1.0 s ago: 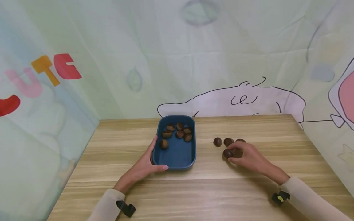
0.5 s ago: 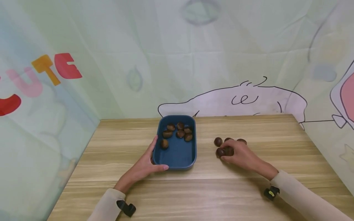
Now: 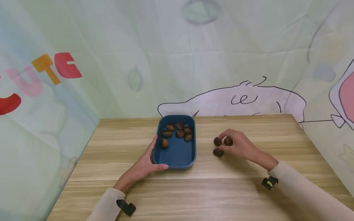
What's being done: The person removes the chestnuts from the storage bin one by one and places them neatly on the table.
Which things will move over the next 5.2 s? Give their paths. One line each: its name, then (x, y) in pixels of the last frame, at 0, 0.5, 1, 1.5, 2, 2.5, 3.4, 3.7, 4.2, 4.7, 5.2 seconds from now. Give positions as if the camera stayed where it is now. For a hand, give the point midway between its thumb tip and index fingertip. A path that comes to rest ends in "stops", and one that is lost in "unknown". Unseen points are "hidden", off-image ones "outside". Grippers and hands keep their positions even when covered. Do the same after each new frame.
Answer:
brown chestnut: (188, 137) (188, 137) (188, 137) (188, 137) (187, 137) (187, 139) (184, 144) (187, 142) (200, 145) (210, 150) (220, 154)
right hand: (212, 143) (203, 137) (192, 134) (181, 136) (179, 136) (178, 141) (176, 144) (179, 142) (191, 144) (203, 150) (213, 154)

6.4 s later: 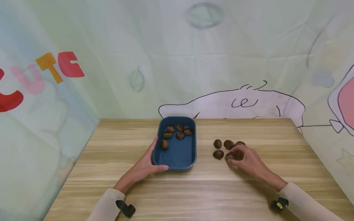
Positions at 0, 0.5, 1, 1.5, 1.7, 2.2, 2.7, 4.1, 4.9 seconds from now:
right hand: (222, 156) (222, 155) (223, 150) (216, 144) (210, 142) (196, 137) (186, 138) (161, 146) (158, 148)

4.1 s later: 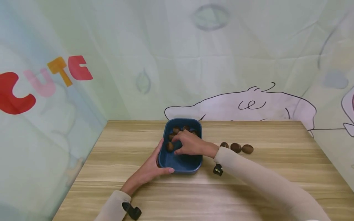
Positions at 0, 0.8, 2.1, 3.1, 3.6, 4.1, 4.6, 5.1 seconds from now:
brown chestnut: (170, 147) (171, 148) (198, 143) (234, 149) (243, 152) (250, 155) (254, 157) (253, 160)
right hand: (166, 147) (163, 150) (190, 142) (225, 149) (234, 152) (241, 154) (245, 158) (245, 161)

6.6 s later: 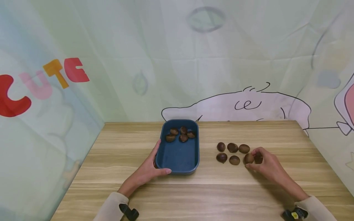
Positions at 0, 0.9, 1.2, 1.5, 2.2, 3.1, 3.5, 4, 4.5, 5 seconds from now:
right hand: (241, 159) (244, 154) (240, 150) (234, 146) (218, 142) (189, 137) (181, 137) (177, 138) (175, 142) (174, 144)

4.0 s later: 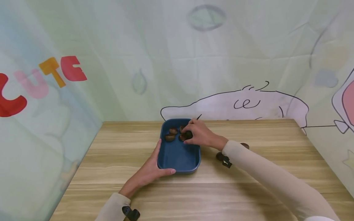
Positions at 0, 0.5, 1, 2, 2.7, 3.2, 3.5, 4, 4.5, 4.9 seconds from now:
brown chestnut: (183, 137) (181, 141) (181, 142) (193, 147) (208, 153) (214, 160) (217, 161) (220, 163) (222, 165) (223, 166)
right hand: (176, 138) (174, 142) (174, 143) (186, 147) (201, 154) (207, 161) (211, 161) (213, 163) (215, 164) (216, 166)

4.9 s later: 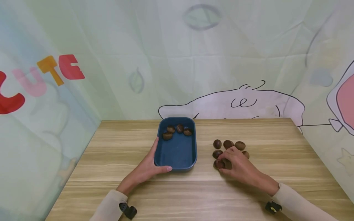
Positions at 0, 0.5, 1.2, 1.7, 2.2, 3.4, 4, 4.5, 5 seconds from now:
right hand: (212, 164) (212, 165) (211, 164) (207, 147) (193, 136) (180, 133) (178, 134) (179, 138) (179, 137)

